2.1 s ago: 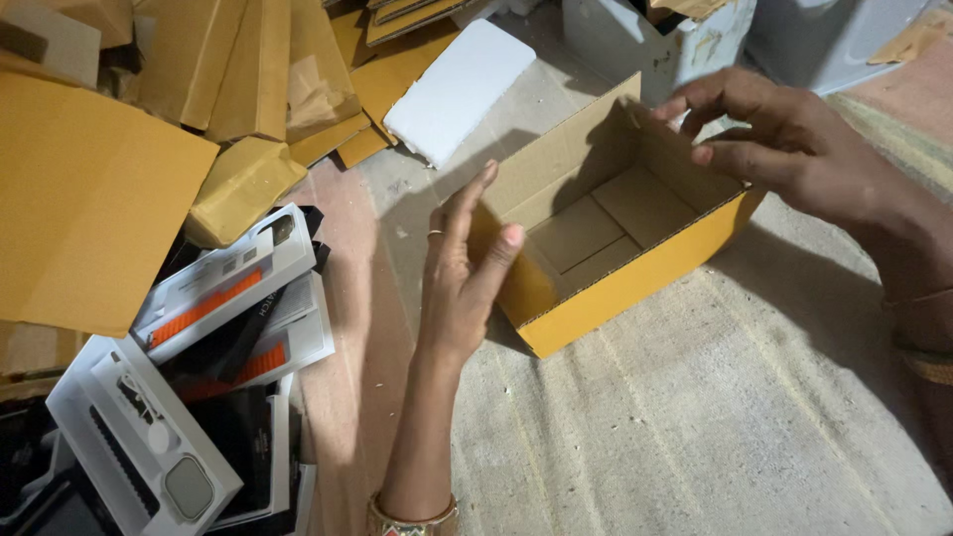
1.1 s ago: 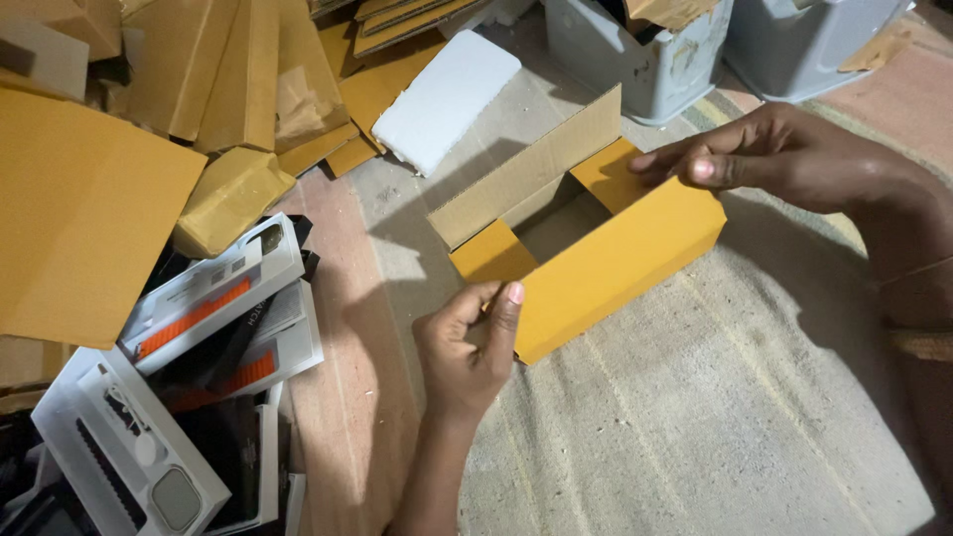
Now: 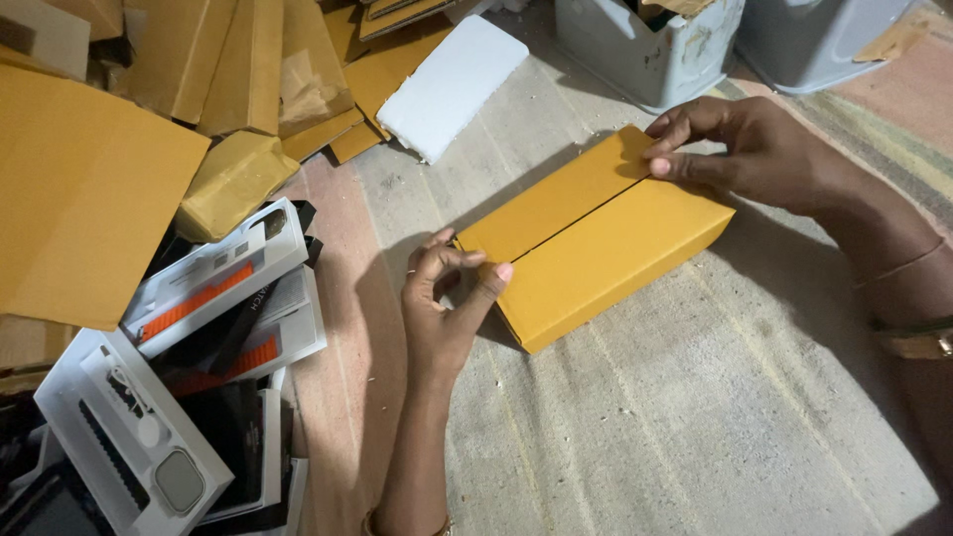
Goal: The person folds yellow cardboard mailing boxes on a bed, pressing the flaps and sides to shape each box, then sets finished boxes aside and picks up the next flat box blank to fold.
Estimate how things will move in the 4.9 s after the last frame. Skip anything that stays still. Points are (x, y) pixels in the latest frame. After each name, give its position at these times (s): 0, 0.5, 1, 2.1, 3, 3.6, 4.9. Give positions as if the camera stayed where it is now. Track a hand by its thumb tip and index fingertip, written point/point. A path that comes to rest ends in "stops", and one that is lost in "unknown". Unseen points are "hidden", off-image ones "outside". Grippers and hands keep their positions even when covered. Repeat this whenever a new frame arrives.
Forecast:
yellow cardboard mailing box: (593, 235) (587, 235) (593, 210) stops
left hand: (504, 275)/(483, 270) (499, 270)/(456, 233) (502, 273)/(442, 206) (503, 250)/(477, 214) (571, 313)/(469, 186) (566, 315)/(476, 195) (594, 320)/(507, 170)
right hand: (661, 173)/(658, 167) (644, 166)/(668, 171) (669, 131)/(650, 126) (663, 119)/(639, 79) (661, 113)/(632, 96) (658, 114)/(628, 98) (640, 120)/(612, 108)

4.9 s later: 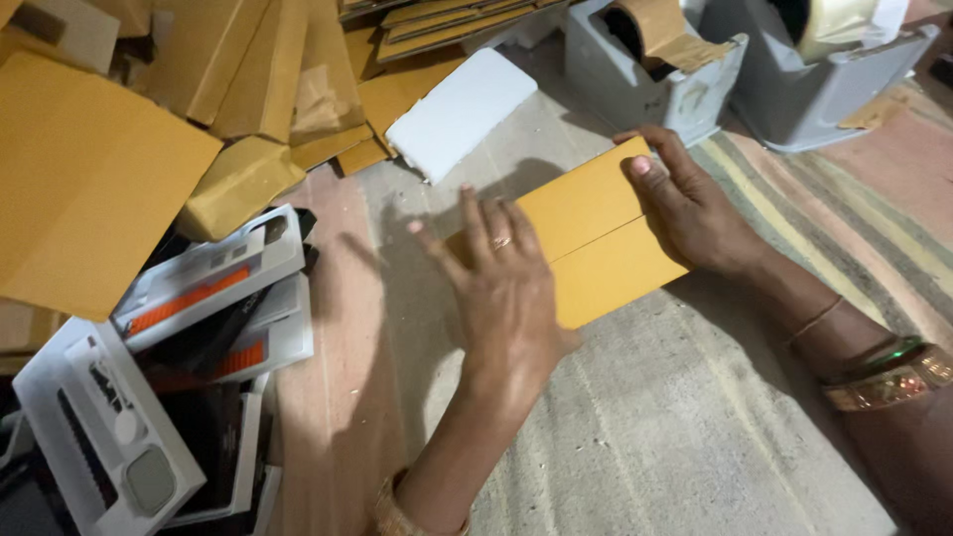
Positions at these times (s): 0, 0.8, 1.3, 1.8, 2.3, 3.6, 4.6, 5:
yellow cardboard mailing box: (581, 238) (533, 260) (582, 238) (568, 246) (572, 252) (573, 244) (571, 247) (564, 247)
left hand: (579, 350)/(506, 198) (683, 285)/(626, 142) (613, 308)/(545, 175) (555, 329)/(429, 216) (501, 300)/(491, 256) (500, 288)/(484, 242) (503, 293)/(490, 250) (525, 299)/(419, 226)
right hand: (636, 162)/(611, 149) (647, 166)/(619, 141) (646, 162)/(616, 146) (658, 161)/(632, 143) (663, 159)/(631, 143) (497, 314)/(462, 248) (650, 152)/(628, 118) (647, 152)/(611, 144)

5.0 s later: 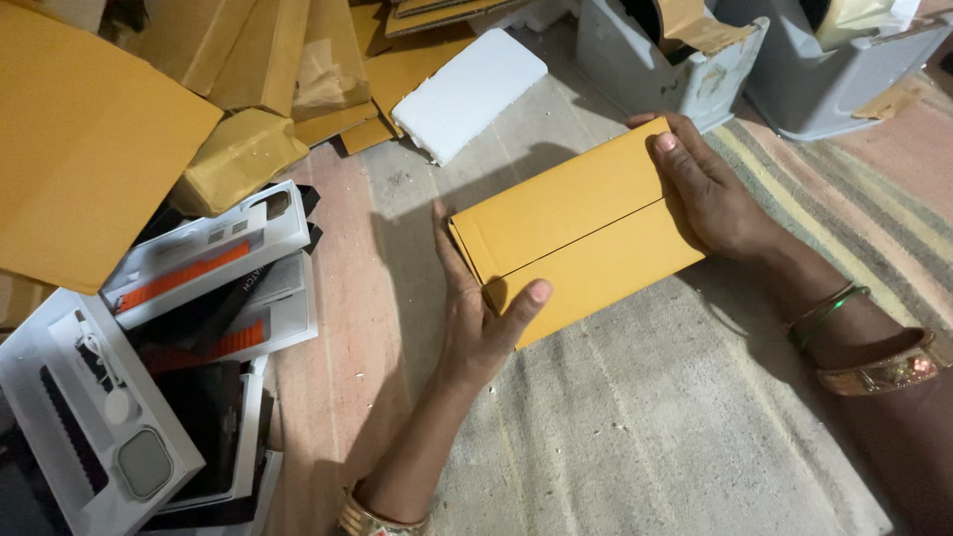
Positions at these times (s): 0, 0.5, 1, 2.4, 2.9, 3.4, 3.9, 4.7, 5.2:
left hand: (541, 282)/(427, 207) (557, 274)/(416, 215) (628, 280)/(481, 183) (535, 246)/(399, 198) (493, 237)/(486, 227) (514, 249)/(487, 221) (506, 247)/(488, 215) (507, 243)/(502, 222) (499, 241)/(478, 217)
right hand: (665, 135)/(626, 128) (663, 137)/(625, 133) (649, 143)/(617, 137) (649, 145)/(613, 137) (662, 149)/(619, 137) (644, 156)/(624, 136) (525, 267)/(502, 198) (617, 173)/(639, 97) (648, 145)/(615, 130)

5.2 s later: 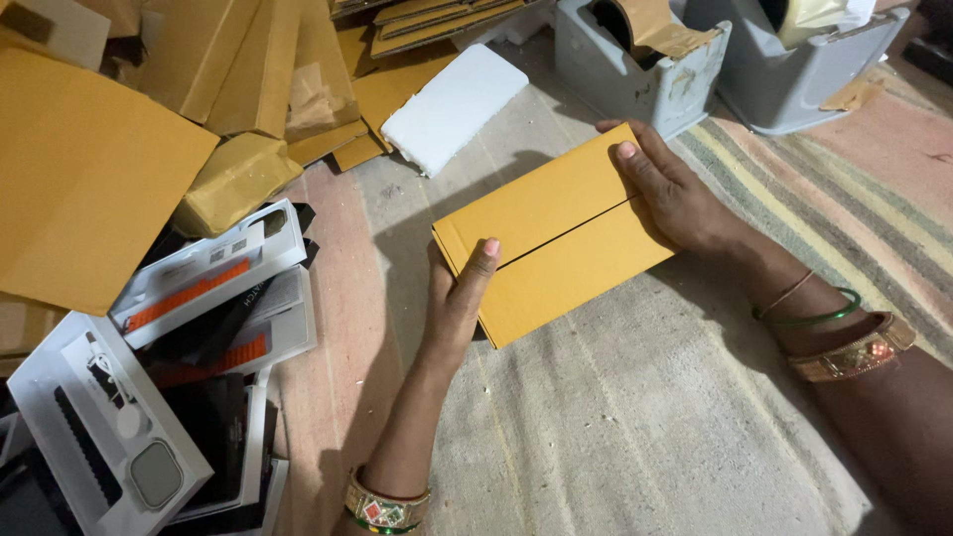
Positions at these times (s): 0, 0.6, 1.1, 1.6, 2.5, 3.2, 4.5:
yellow cardboard mailing box: (554, 235) (552, 235) (523, 249) (545, 241) (541, 243) hidden hidden
left hand: (488, 246)/(469, 225) (512, 236)/(383, 183) (674, 271)/(603, 119) (624, 290)/(560, 142) (463, 275)/(457, 256) (366, 179)/(374, 183) (452, 194)/(454, 193)
right hand: (625, 147)/(595, 134) (623, 150)/(594, 139) (631, 154)/(601, 128) (615, 156)/(588, 145) (652, 142)/(609, 138) (600, 204)/(585, 192) (596, 19)/(600, 1)

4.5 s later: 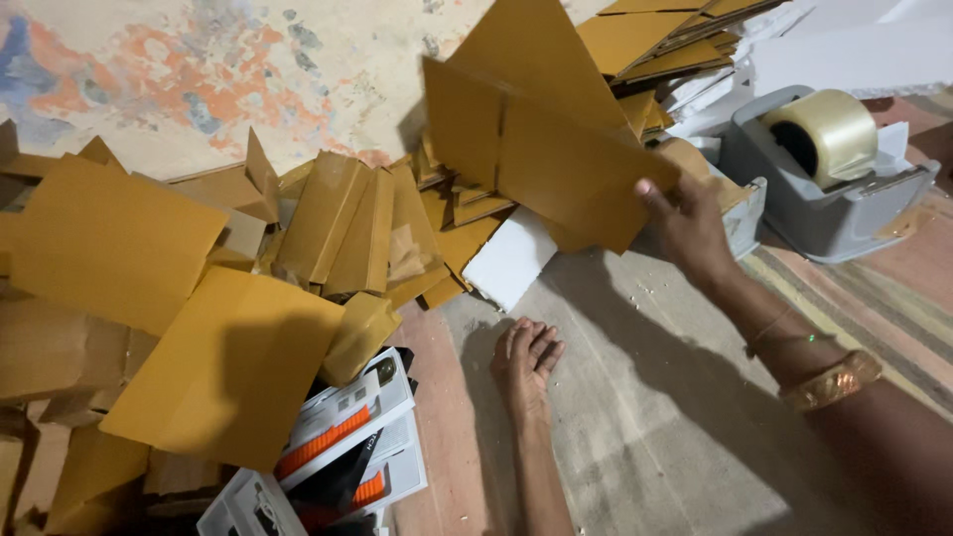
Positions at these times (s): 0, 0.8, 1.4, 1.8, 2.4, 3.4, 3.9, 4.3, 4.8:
yellow cardboard mailing box: (548, 161) (619, 306) (632, 333) (646, 355) (655, 355) (659, 352) (661, 350) (662, 351) (676, 362)
left hand: (527, 323)/(526, 317) (469, 354)/(422, 322) (467, 348)/(466, 332) (488, 334)/(512, 309) (507, 357)/(502, 320) (604, 379)/(555, 381) (637, 429)/(615, 386) (602, 401)/(498, 317) (605, 415)/(555, 351)
right hand: (641, 179)/(642, 160) (758, 222)/(729, 223) (822, 205)/(724, 223) (751, 245)/(728, 253) (795, 253)/(720, 312) (808, 362)/(732, 330) (755, 321)/(711, 291) (718, 322)/(718, 194) (723, 329)/(715, 263)

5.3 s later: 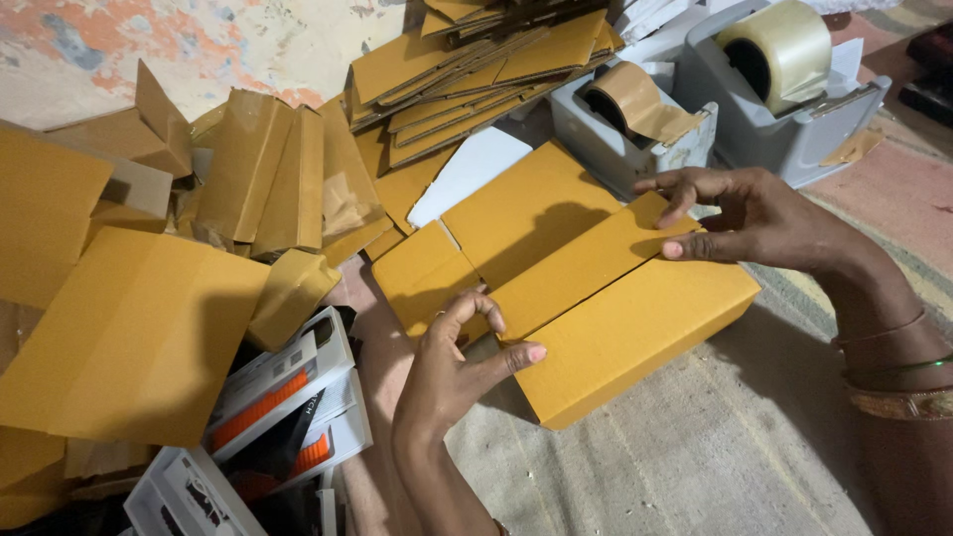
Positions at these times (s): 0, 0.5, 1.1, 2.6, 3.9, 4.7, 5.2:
yellow cardboard mailing box: (618, 305) (623, 307) (631, 304) (606, 311) (617, 345) (621, 338) (629, 344)
left hand: (542, 353)/(499, 338) (551, 295)/(531, 272) (559, 285)/(564, 284) (515, 336)/(502, 306) (641, 462)/(611, 450) (581, 426)/(567, 417) (581, 418)/(521, 375)
right hand: (668, 253)/(666, 233) (658, 266)/(626, 205) (657, 267)/(625, 210) (656, 250)/(664, 196) (737, 276)/(653, 272) (679, 259)/(673, 263) (668, 286)/(616, 215)

